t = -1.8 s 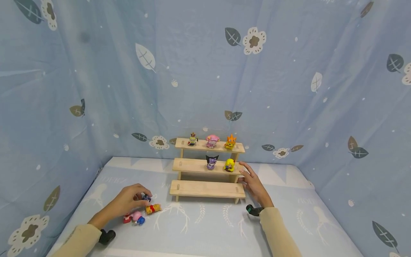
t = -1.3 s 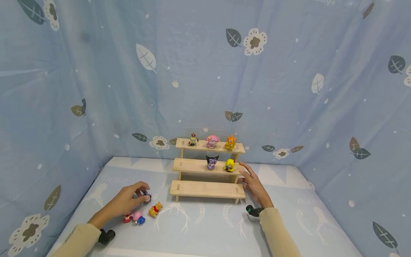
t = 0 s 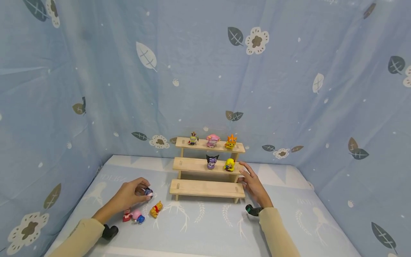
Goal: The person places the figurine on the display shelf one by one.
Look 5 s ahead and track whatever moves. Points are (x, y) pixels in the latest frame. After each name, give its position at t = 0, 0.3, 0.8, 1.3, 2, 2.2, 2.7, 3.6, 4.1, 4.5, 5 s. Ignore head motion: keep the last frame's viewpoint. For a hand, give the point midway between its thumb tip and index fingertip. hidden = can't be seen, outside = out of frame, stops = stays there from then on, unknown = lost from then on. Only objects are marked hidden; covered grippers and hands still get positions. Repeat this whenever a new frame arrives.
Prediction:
dark blue and white figurine: (148, 193) (150, 188) (157, 178) (169, 170) (184, 164) (186, 163) (190, 163) stops
left hand: (147, 193) (149, 189) (157, 178) (168, 169) (183, 163) (186, 162) (189, 162) (192, 164) (185, 163) (173, 173) (155, 197)

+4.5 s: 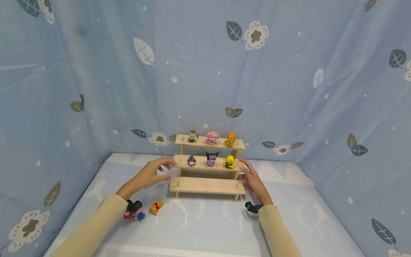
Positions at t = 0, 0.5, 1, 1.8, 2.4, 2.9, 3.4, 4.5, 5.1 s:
pink and blue fox figurine: (139, 215) (139, 215) (139, 215) (137, 208) (139, 204) (138, 203) (139, 203) (140, 196) (147, 189)
left hand: (173, 170) (154, 195) (143, 210) (139, 210) (139, 205) (140, 205) (139, 205) (140, 197) (148, 189)

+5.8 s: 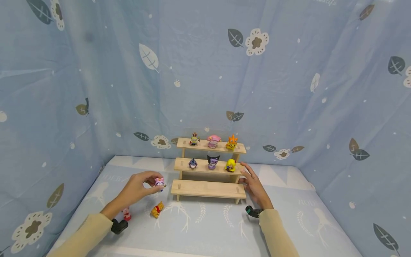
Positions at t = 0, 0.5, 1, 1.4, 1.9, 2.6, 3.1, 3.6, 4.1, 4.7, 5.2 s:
pink and blue fox figurine: (159, 183) (168, 181) (178, 181) (186, 184) (197, 186) (216, 186) (225, 187) (232, 187) stops
left hand: (161, 184) (169, 182) (178, 181) (187, 184) (199, 187) (218, 188) (227, 188) (233, 187) (234, 187) (223, 183) (203, 183)

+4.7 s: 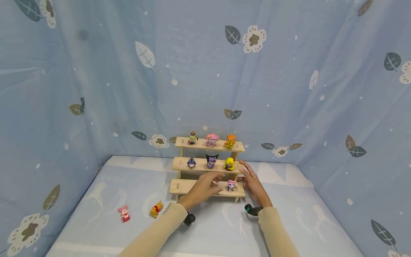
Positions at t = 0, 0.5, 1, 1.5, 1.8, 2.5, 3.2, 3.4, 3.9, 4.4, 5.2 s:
Winnie the Pooh figurine: (156, 209) (156, 209) (156, 209) (156, 209) (156, 209) (156, 210) (155, 206) (154, 203) (155, 193) (158, 188) (163, 183)
left hand: (222, 182) (202, 183) (174, 189) (158, 197) (157, 200) (159, 207) (157, 211) (155, 206) (156, 194) (159, 188) (164, 183)

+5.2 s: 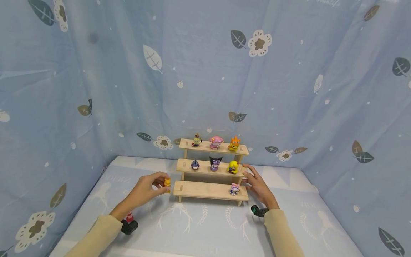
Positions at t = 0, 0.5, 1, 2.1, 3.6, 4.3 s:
Winnie the Pooh figurine: (167, 184) (174, 184) (182, 182) (203, 182) (216, 187) (217, 187)
left hand: (168, 184) (176, 183) (183, 182) (203, 182) (217, 188) (217, 188)

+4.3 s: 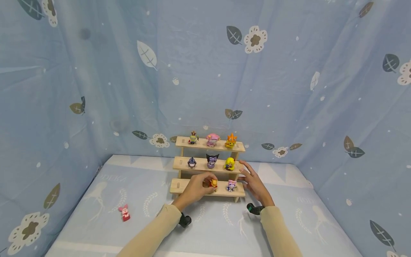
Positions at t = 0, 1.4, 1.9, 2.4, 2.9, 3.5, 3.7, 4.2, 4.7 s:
pink and red piglet figurine: (125, 213) (125, 213) (125, 213) (125, 213) (124, 212) (123, 209) (124, 210) (130, 207) (134, 203)
left hand: (215, 185) (154, 191) (135, 200) (131, 207) (127, 213) (125, 205) (126, 204) (130, 205) (134, 209)

